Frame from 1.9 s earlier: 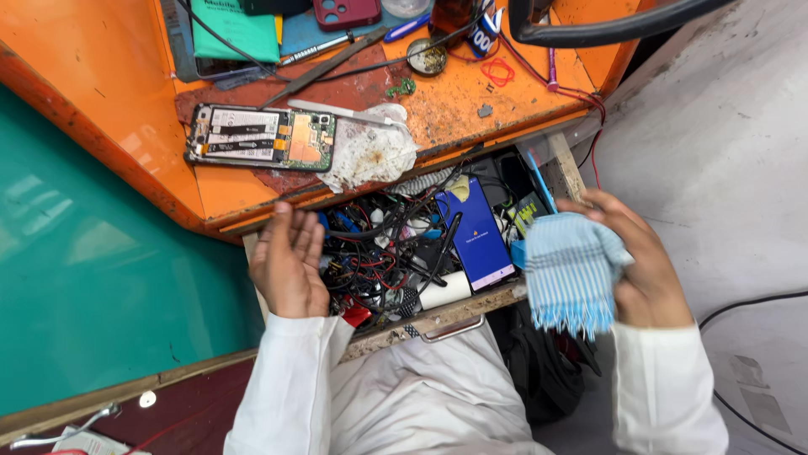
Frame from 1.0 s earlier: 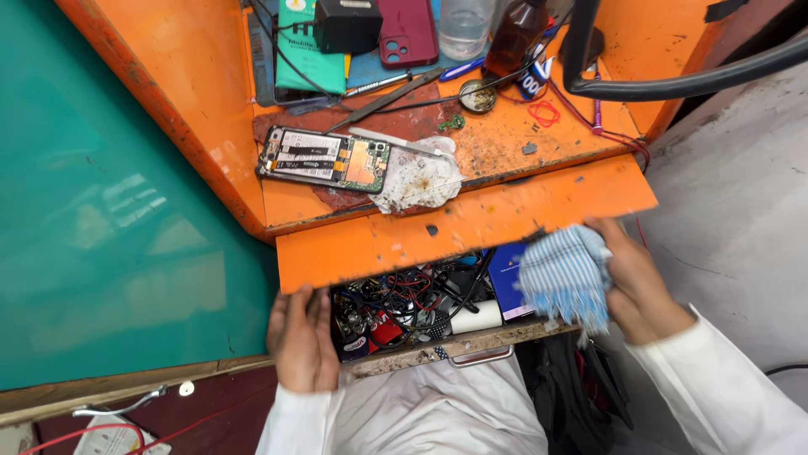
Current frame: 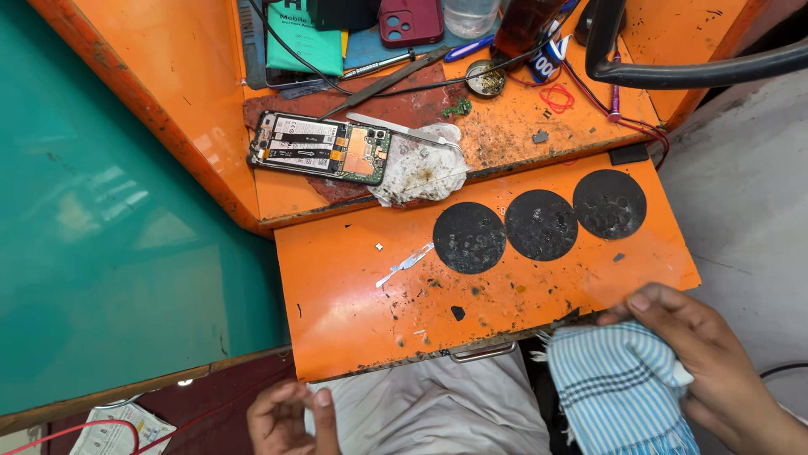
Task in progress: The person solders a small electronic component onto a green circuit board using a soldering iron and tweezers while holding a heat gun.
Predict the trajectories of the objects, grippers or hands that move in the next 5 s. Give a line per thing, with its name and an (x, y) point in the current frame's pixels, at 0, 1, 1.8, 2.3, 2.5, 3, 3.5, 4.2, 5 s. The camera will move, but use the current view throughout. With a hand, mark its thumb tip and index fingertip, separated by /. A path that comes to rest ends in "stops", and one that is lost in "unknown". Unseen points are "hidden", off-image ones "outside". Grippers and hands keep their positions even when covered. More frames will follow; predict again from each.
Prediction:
blue striped cloth: (619, 389) (532, 273) (600, 194) stops
tiny metal connector: (379, 246) (378, 236) (390, 281) (397, 300) (399, 300) hidden hidden hidden (412, 200)
tiny metal connector: hidden hidden (417, 149) (417, 149) (417, 149) hidden hidden hidden (402, 182)
left hand: (323, 390)/(284, 388) (372, 243)/(366, 237) (374, 285)/(367, 275) (379, 293)/(370, 282) (378, 293)/(371, 282) (390, 258)/(383, 235) (403, 158)/(392, 141) (402, 171)/(397, 146) (407, 186)/(394, 158)
right hand: (640, 300)/(619, 309) (571, 205)/(559, 182) (425, 294)/(428, 275) (398, 305)/(393, 283) (399, 306)/(397, 286) (495, 149)/(499, 137) (422, 141)/(433, 133) (417, 157)/(407, 178) (420, 168)/(408, 182)

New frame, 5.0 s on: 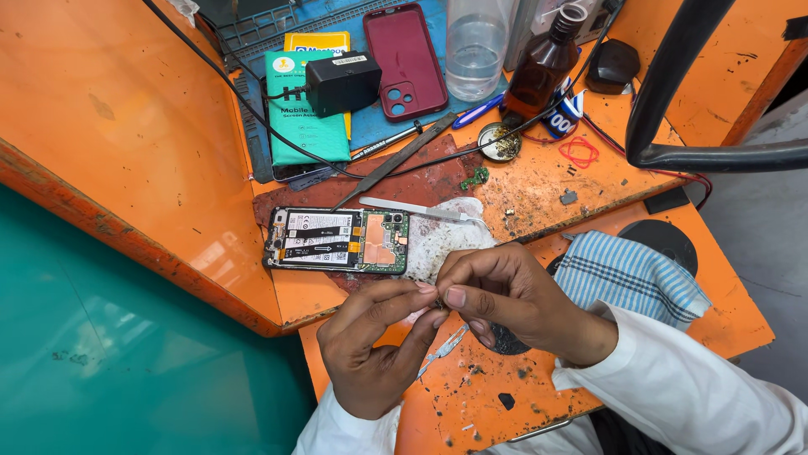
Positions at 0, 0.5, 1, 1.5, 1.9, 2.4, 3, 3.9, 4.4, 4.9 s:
small green circuit board: (475, 178) (475, 178) (475, 178) (473, 167) (471, 168) (467, 174) (446, 202) (441, 257) stops
tiny metal connector: (436, 302) (462, 267) (485, 237) (506, 210) stops
left hand: (443, 313)/(427, 291) (441, 282)/(428, 254) (466, 190)/(458, 175) (463, 188)/(475, 171) (483, 193)/(474, 176) (480, 189)/(469, 167) (440, 226)/(433, 208) (434, 280)/(425, 259) (438, 284)/(427, 266) (426, 263)/(423, 260)
right hand: (456, 294)/(443, 304) (538, 177)/(530, 174) (569, 289)/(565, 268) (517, 333)/(522, 281) (514, 333)/(519, 284) (557, 177)/(563, 157) (514, 195)/(515, 174) (456, 259)/(457, 248) (451, 270)/(448, 258) (450, 261)/(449, 250)

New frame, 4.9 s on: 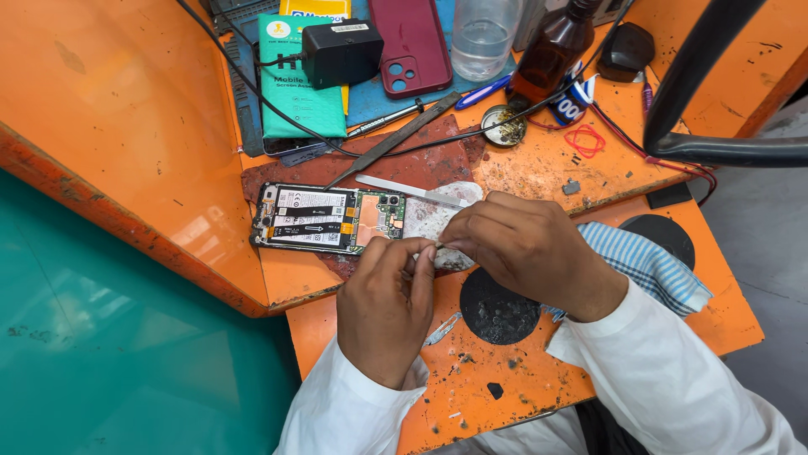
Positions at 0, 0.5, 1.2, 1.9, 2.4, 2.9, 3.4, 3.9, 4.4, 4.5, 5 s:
small green circuit board: (437, 246) (452, 245) (406, 273) (456, 274) (456, 278) (480, 256) (471, 254) (473, 256) (464, 251) (462, 251) (469, 257)
tiny metal connector: hidden hidden hidden hidden (472, 284) (495, 268) (478, 261) (475, 260) (472, 258) (472, 257) (475, 278)
left hand: (430, 250)/(428, 248) (451, 260)/(435, 229) (398, 285)/(384, 267) (446, 270)/(439, 260) (446, 273)/(435, 264) (449, 260)/(439, 242) (445, 261)/(440, 249) (447, 266)/(441, 249) (444, 263)/(442, 252) (443, 263)/(441, 251) (476, 318)/(465, 293)
right hand: (455, 249)/(455, 238) (463, 238)/(457, 228) (466, 287)/(475, 276) (482, 258)/(479, 248) (503, 310)/(488, 293) (509, 289)/(503, 274) (499, 285)/(480, 258) (491, 292)/(496, 278) (482, 282)/(476, 260) (481, 284)/(480, 260) (499, 306)/(491, 279)

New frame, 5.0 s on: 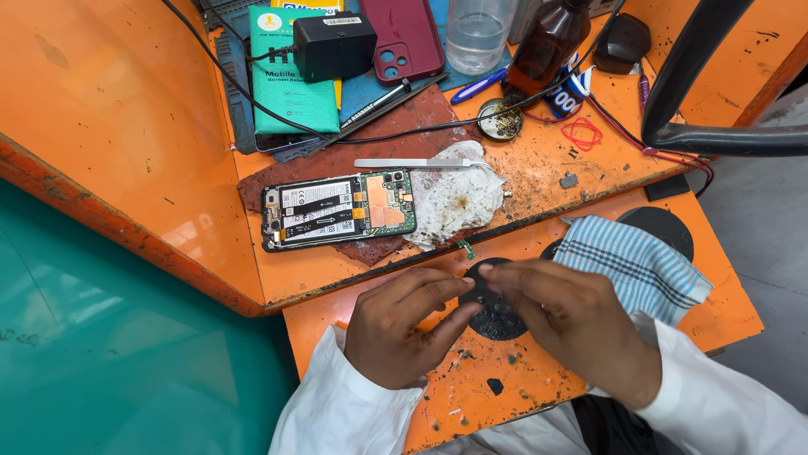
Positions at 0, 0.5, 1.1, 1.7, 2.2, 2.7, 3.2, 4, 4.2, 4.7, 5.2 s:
small green circuit board: (466, 249) (466, 249) (470, 250) (472, 253) (470, 254) (483, 243) stops
black heat gun with hose: hidden hidden hidden hidden hidden hidden hidden hidden hidden (557, 319) (467, 193)
tiny metal connector: (474, 271) (478, 294) (474, 275) (470, 258) (469, 260) hidden hidden hidden hidden hidden hidden
left hand: (476, 311)/(465, 285) (474, 313)/(476, 299) (451, 270)/(465, 255) (452, 272)/(469, 256) (462, 275)/(464, 262) (466, 241)/(461, 227) (461, 228)/(453, 218) (463, 255)/(455, 238) (480, 292)/(465, 292) (558, 318)/(546, 267) (511, 220)/(505, 175)
right hand: (499, 299)/(490, 271) (495, 317)/(503, 290) (483, 277)/(488, 246) (485, 272)/(488, 251) (486, 272)/(489, 244) (520, 273)/(546, 267) (723, 407)/outside outside outside (718, 329)/(701, 282) (575, 178)/(586, 171)

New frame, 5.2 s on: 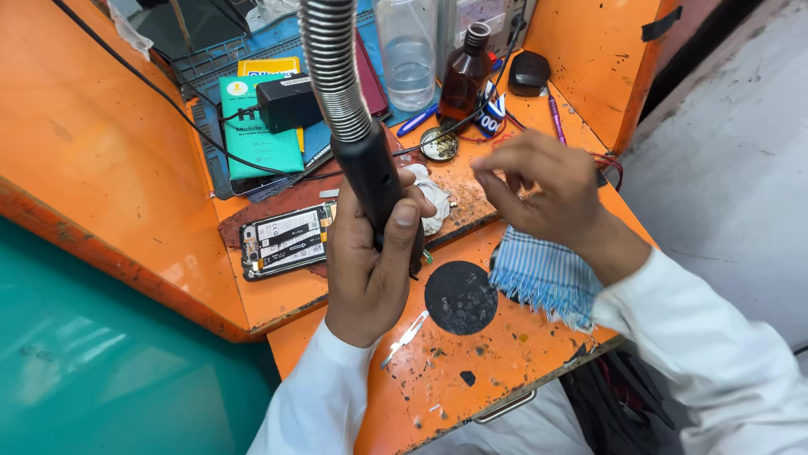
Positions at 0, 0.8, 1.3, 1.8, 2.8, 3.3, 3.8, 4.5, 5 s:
black heat gun with hose: (376, 190) (365, 193) (354, 193) (340, 188) (341, 182) (348, 195) (343, 195) (346, 192) (338, 186)
yellow soldering iron: hidden hidden hidden (651, 134) (540, 336) (508, 198) (483, 149) stops
left hand: (408, 204)/(409, 174) (386, 201)/(389, 177) (378, 203)/(383, 178) (367, 201)/(371, 174) (364, 194)/(372, 174) (370, 202)/(373, 184) (369, 204)/(373, 185) (369, 202)/(375, 177) (363, 201)/(370, 174)
right hand: (481, 175)/(485, 167) outside unknown

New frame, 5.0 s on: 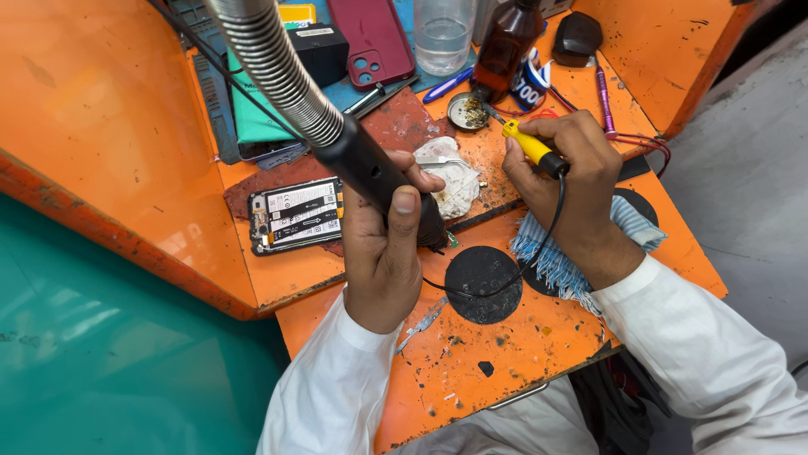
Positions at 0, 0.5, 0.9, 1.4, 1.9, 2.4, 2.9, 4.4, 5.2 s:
yellow soldering iron: (528, 144) (541, 148) (578, 165) (585, 253) (550, 265) (551, 277) (545, 277) (542, 281) (539, 281)
left hand: (405, 196)/(410, 164) (401, 194)/(405, 168) (401, 195)/(405, 168) (398, 195)/(405, 169) (401, 197)/(402, 171) stops
right hand: (512, 141)/(529, 129) (523, 142)/(542, 130) (605, 151)/(585, 163) (574, 239)/(578, 222) (527, 270)/(554, 247) (522, 273)/(539, 253) (515, 275)/(530, 255) (511, 277)/(526, 259) (508, 281)/(522, 261)

